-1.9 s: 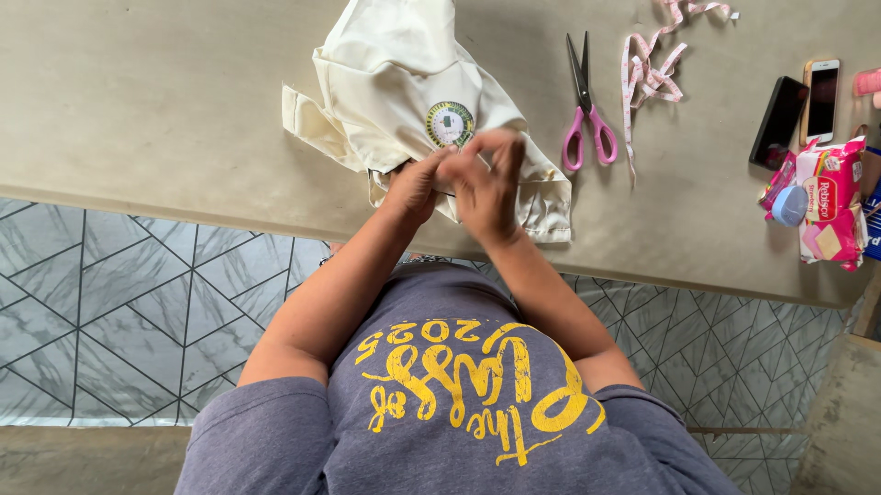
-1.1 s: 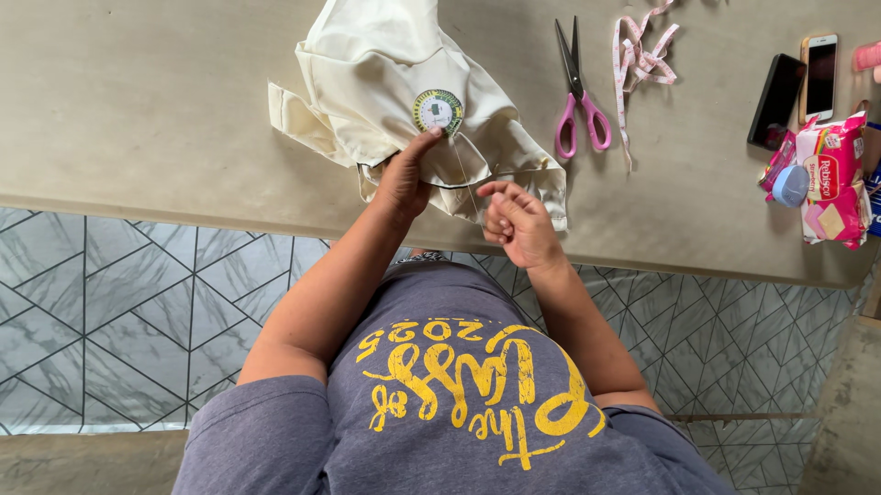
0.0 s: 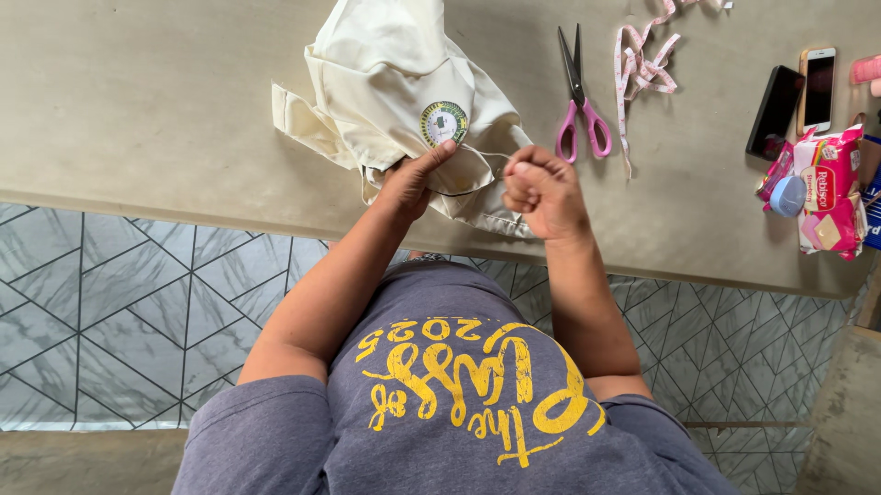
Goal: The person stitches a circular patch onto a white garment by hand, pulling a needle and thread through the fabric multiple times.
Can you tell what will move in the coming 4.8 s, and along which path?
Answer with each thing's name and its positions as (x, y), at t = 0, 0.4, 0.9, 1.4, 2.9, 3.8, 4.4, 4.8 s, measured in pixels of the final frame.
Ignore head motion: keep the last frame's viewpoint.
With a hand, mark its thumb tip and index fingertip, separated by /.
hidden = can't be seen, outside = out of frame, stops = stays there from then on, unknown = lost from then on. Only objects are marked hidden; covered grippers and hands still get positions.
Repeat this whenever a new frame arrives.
white garment with round patch: (407, 102) (410, 104) (411, 103) (413, 105) (419, 104) (463, 112) (442, 115) (422, 120)
sewing needle with white thread: (501, 157) (489, 180) (467, 130) hidden hidden hidden hidden hidden
left hand: (445, 145)/(447, 135) (447, 147)/(453, 141) (451, 154)/(454, 147) (398, 144)/(403, 134) (458, 140)/(463, 142) (489, 150)/(493, 152) (453, 145)/(463, 142) (435, 147)/(442, 139)
right hand: (524, 166)/(517, 169) (513, 186)/(514, 187) (473, 128)/(478, 135) (491, 118)/(498, 122) (492, 114)/(488, 122) (533, 135)/(534, 140) (519, 131)/(515, 138) (461, 158)/(477, 146)

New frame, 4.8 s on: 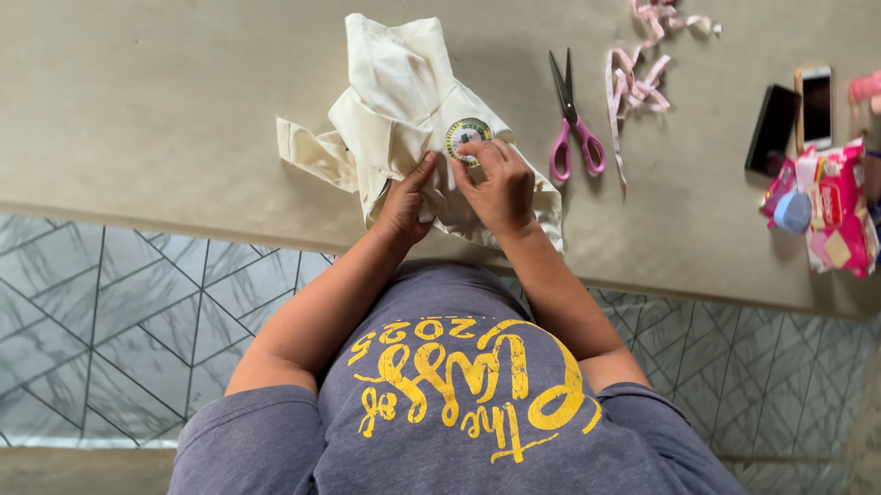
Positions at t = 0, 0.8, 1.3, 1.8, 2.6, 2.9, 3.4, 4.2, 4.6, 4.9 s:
white garment with round patch: (416, 132) (405, 125) (406, 122) (398, 121) (397, 121) (400, 121) (396, 120) (402, 120) (396, 118) (395, 118)
sewing needle with white thread: hidden hidden hidden hidden hidden (322, 209) (509, 97) (468, 143) (453, 160) (451, 158)
left hand: (429, 155)/(436, 148) (417, 148)/(429, 145) (431, 156)/(446, 152) (437, 153)/(448, 151) (443, 166)/(454, 163) (432, 176)/(427, 158) (440, 162)/(452, 162) (424, 168)/(448, 166) (443, 160)/(448, 161) (441, 158)/(445, 156)
right hand: (452, 161)/(466, 148) (456, 132)/(458, 136) (494, 143)/(496, 128) (471, 152)/(477, 154) (435, 50)/(432, 49) (342, 198)/(334, 201) (534, 26)/(539, 26) (379, 201)/(375, 191) (460, 165)/(459, 162) (464, 163)/(460, 154)

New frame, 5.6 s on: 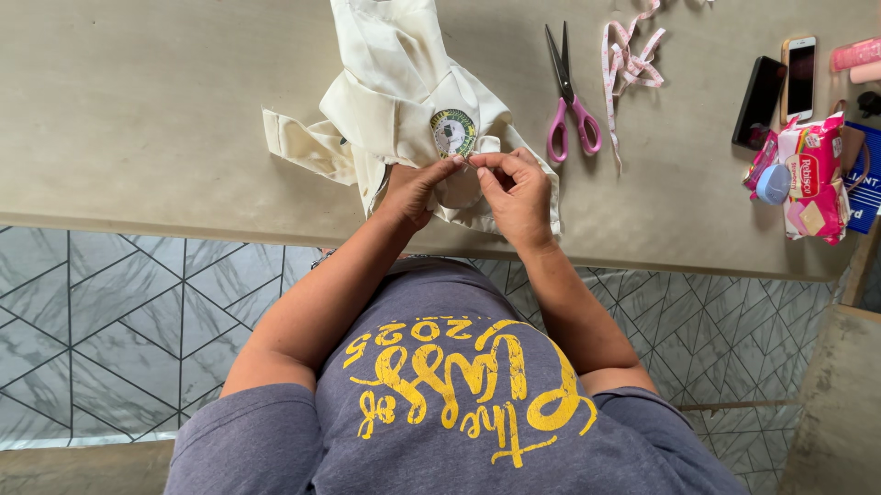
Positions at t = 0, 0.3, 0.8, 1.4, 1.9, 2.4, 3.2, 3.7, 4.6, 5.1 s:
sewing needle with white thread: (467, 161) (466, 161) (467, 161) (467, 162) (467, 163) (466, 156) (486, 214) (520, 197) (516, 195) (471, 145)
left hand: (455, 160)/(460, 157) (455, 161)/(457, 158) (449, 157)/(455, 151) (456, 161)/(463, 161) (457, 162)/(464, 157) (458, 152)/(466, 149) (452, 141)/(453, 134) (451, 135)/(453, 135) (451, 137)/(452, 133) (451, 149)/(449, 138)
right hand: (480, 170)/(474, 158) (479, 169)/(474, 160) (474, 166)/(473, 162) (472, 166)/(473, 165) (469, 157)/(492, 146) (455, 147)/(467, 144) (534, 191)/(528, 196) (592, 178)/(587, 179) (578, 170)/(575, 172) (476, 150)/(477, 150)

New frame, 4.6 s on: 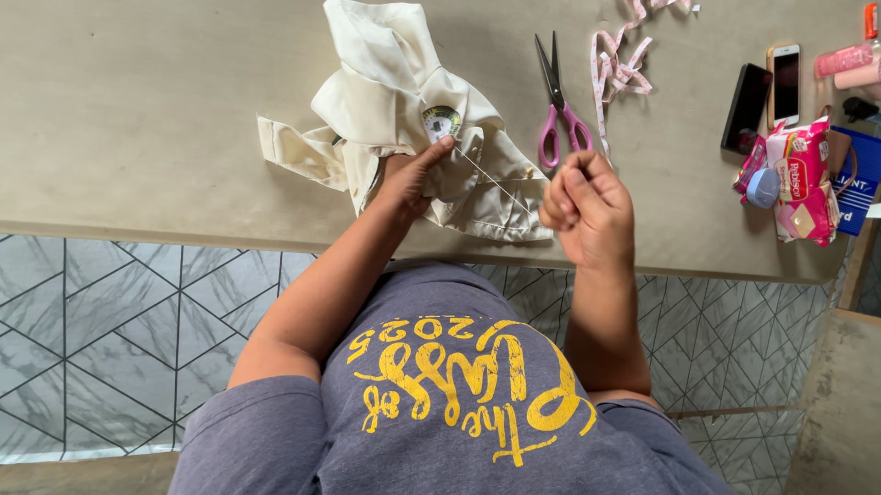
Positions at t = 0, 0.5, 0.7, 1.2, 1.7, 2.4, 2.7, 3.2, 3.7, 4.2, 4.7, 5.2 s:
sewing needle with white thread: (512, 195) (468, 149) (473, 153) (472, 157) (471, 161) hidden hidden hidden hidden (445, 180) (468, 164) (467, 163)
left hand: (448, 141)/(449, 138) (448, 153)/(446, 143) (453, 161)/(451, 151) (454, 163)/(448, 154) (454, 160)/(456, 154) (443, 179)/(446, 172) (446, 169)/(454, 161) (458, 164)/(450, 144) (438, 184)/(441, 152) (449, 144)/(459, 148) stops
right hand: (572, 171)/(569, 172) (472, 154)/(474, 154) (477, 155)/(481, 154) (479, 158)/(488, 156) (478, 167)/(486, 164) (344, 199)/(331, 198) (368, 183)/(363, 185) (395, 65)/(392, 62) (377, 199)/(367, 200) (454, 188)/(445, 180) (475, 169)/(473, 159) (475, 168)/(472, 158)

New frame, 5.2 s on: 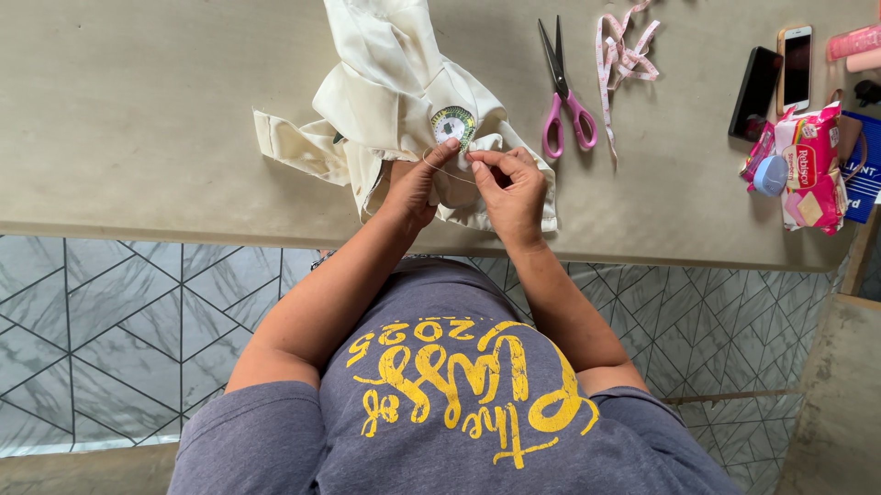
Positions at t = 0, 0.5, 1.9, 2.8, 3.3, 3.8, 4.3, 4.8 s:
sewing needle with white thread: (467, 158) (466, 157) (465, 156) (457, 143) (507, 186) (486, 211) (499, 155) (476, 149)
left hand: (450, 144)/(456, 142) (452, 144)/(460, 144) (456, 148)/(467, 151) (449, 145)/(442, 130) (451, 145)/(462, 148) (457, 140)/(462, 140) (454, 145)/(467, 144) (456, 153)/(454, 140)
right hand: (475, 164)/(472, 153) (476, 163)/(472, 154) (468, 160)/(473, 160) (453, 161)/(466, 160) (572, 162)/(565, 163) (515, 192)/(512, 195) (508, 167)/(502, 165) (483, 149)/(491, 154)

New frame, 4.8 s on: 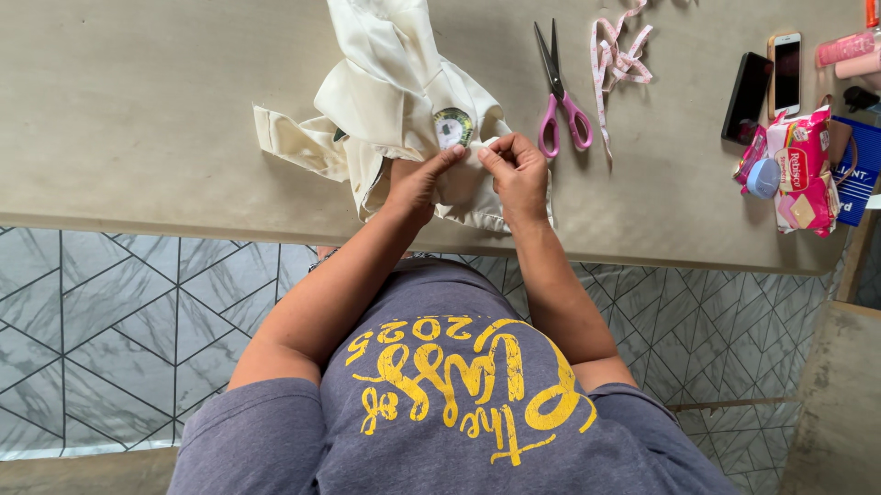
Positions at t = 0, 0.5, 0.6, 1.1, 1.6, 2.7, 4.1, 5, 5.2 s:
sewing needle with white thread: (475, 148) (471, 132) (473, 131) (467, 157) (469, 156) (474, 142) (474, 136) hidden hidden
left hand: (456, 152)/(454, 139) (457, 155)/(447, 131) (458, 154)/(451, 132) (455, 146)/(464, 145) (456, 143)/(467, 143) (456, 147)/(467, 148) (460, 154)/(463, 147) (453, 155)/(452, 152) (451, 188)/(448, 148)
right hand: (483, 148)/(490, 153) (474, 130)/(476, 134) (476, 130)/(479, 132) (465, 170)/(479, 165) (471, 161)/(477, 163) (492, 131)/(485, 130) (479, 138)/(481, 141) (326, 154)/(333, 162) (365, 200)/(363, 196)

